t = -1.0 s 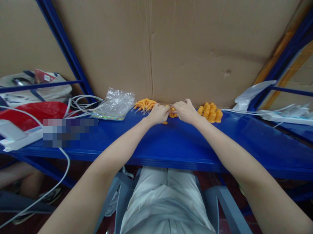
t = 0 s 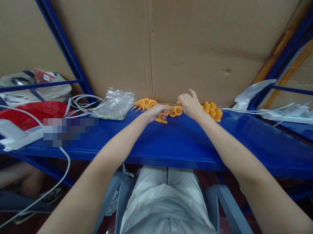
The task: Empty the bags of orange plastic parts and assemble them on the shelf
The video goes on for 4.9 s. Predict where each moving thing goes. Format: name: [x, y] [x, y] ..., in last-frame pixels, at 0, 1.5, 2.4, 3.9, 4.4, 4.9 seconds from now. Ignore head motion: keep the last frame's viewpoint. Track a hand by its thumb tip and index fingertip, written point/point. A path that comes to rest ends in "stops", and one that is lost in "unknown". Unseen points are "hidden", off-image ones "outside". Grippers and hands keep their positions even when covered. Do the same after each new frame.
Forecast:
orange T-handle corkscrew: [166, 109] [156, 101] [152, 98] [148, 102] stops
orange plastic corkscrew cap: [179, 103] [200, 107] [201, 108] hidden [203, 108] hidden
left hand: [173, 107]/[172, 112] [159, 101]/[160, 100] [155, 98]/[156, 97] [154, 111]/[152, 104] [155, 112]/[152, 105] [154, 113]/[154, 107]
right hand: [182, 102]/[177, 102] [198, 111]/[196, 109] [199, 107]/[199, 108] unknown

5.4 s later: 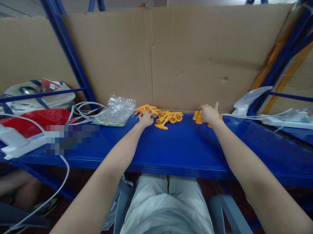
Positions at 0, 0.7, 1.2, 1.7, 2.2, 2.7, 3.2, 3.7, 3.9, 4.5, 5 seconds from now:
orange T-handle corkscrew: [147, 109] [151, 102] [150, 103] [150, 104] [151, 105] [150, 107] hidden hidden hidden hidden hidden
orange T-handle corkscrew: hidden hidden hidden [176, 114] [178, 114] [179, 114] [182, 110] [177, 104] [175, 104] [168, 105] [168, 110]
orange plastic corkscrew cap: hidden hidden hidden [179, 118] [182, 118] [185, 115] [187, 110] [183, 107] [182, 108] [174, 107] [175, 110]
left hand: [152, 118]/[155, 115] [153, 110]/[154, 104] [154, 109]/[151, 103] [154, 108]/[151, 105] [151, 108]/[154, 107] [150, 110]/[149, 109] [150, 109]/[146, 108] [161, 108]/[163, 99] [174, 111]/[178, 107] [165, 107]/[171, 103] [167, 113]/[168, 114]
right hand: [204, 112]/[200, 110] [198, 111]/[195, 110] [186, 115]/[183, 112] [181, 119]/[179, 117] [183, 118]/[181, 116] [185, 114]/[182, 113] [187, 109]/[184, 108] [187, 109]/[182, 108] [187, 110]/[179, 108] [181, 109]/[171, 106] [178, 111]/[177, 107]

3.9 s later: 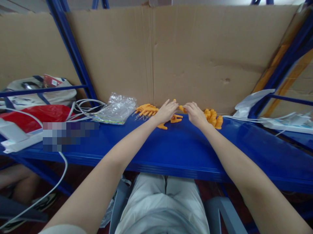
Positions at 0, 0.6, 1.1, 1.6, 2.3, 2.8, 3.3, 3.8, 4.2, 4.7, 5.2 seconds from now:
orange T-handle corkscrew: [176, 104] [168, 105] [169, 110] [169, 112] [170, 114] [175, 119] [175, 119] [173, 118] [172, 118] [169, 116] [168, 115]
orange plastic corkscrew cap: [182, 109] [174, 107] [175, 110] [175, 112] [175, 115] [181, 120] [180, 119] [179, 118] [177, 118] [173, 116] [173, 115]
left hand: [174, 111]/[179, 107] [165, 106]/[171, 103] [167, 113]/[168, 114] [168, 115]/[169, 116] [170, 117]/[169, 119] [175, 121]/[176, 122] [176, 120]/[175, 121] [176, 120]/[174, 123] [175, 120]/[172, 123] [169, 117]/[169, 119] [171, 117]/[168, 120]
right hand: [188, 110]/[179, 108] [181, 109]/[172, 106] [178, 111]/[177, 107] [175, 112]/[173, 112] [173, 117]/[172, 116] [180, 122]/[180, 123] [180, 120]/[181, 119] [180, 119]/[180, 119] [179, 118]/[179, 117] [175, 118]/[172, 117] [176, 115]/[173, 115]

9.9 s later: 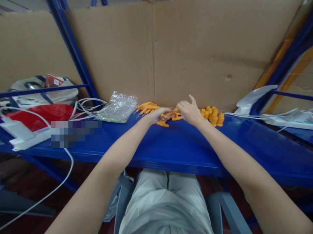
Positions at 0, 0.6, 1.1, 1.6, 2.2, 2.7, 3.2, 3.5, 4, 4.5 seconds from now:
orange plastic corkscrew cap: [177, 110] [178, 110] [176, 111] [178, 110] [177, 110] [184, 107] [208, 108] stops
right hand: [181, 109]/[175, 109] [179, 111]/[175, 108] [178, 112]/[174, 111] [180, 109]/[175, 110] [178, 113]/[173, 109] [186, 107]/[181, 106] [205, 112]/[208, 110] [206, 117]/[207, 114] stops

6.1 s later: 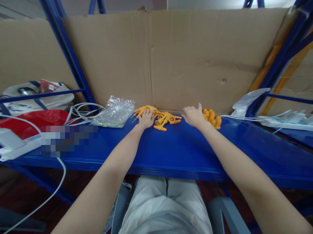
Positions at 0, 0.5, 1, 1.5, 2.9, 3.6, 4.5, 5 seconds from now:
left hand: [153, 116]/[153, 110] [150, 115]/[152, 113] [152, 114]/[155, 109] [156, 113]/[156, 107] [136, 121]/[134, 120] [156, 109]/[159, 107] [161, 110]/[160, 111] unknown
right hand: [183, 114]/[181, 111] [174, 125]/[170, 122] [176, 121]/[177, 120] [181, 116]/[179, 115] [181, 120]/[178, 117] [181, 122]/[178, 120] [182, 121]/[178, 119] [183, 120]/[179, 119]

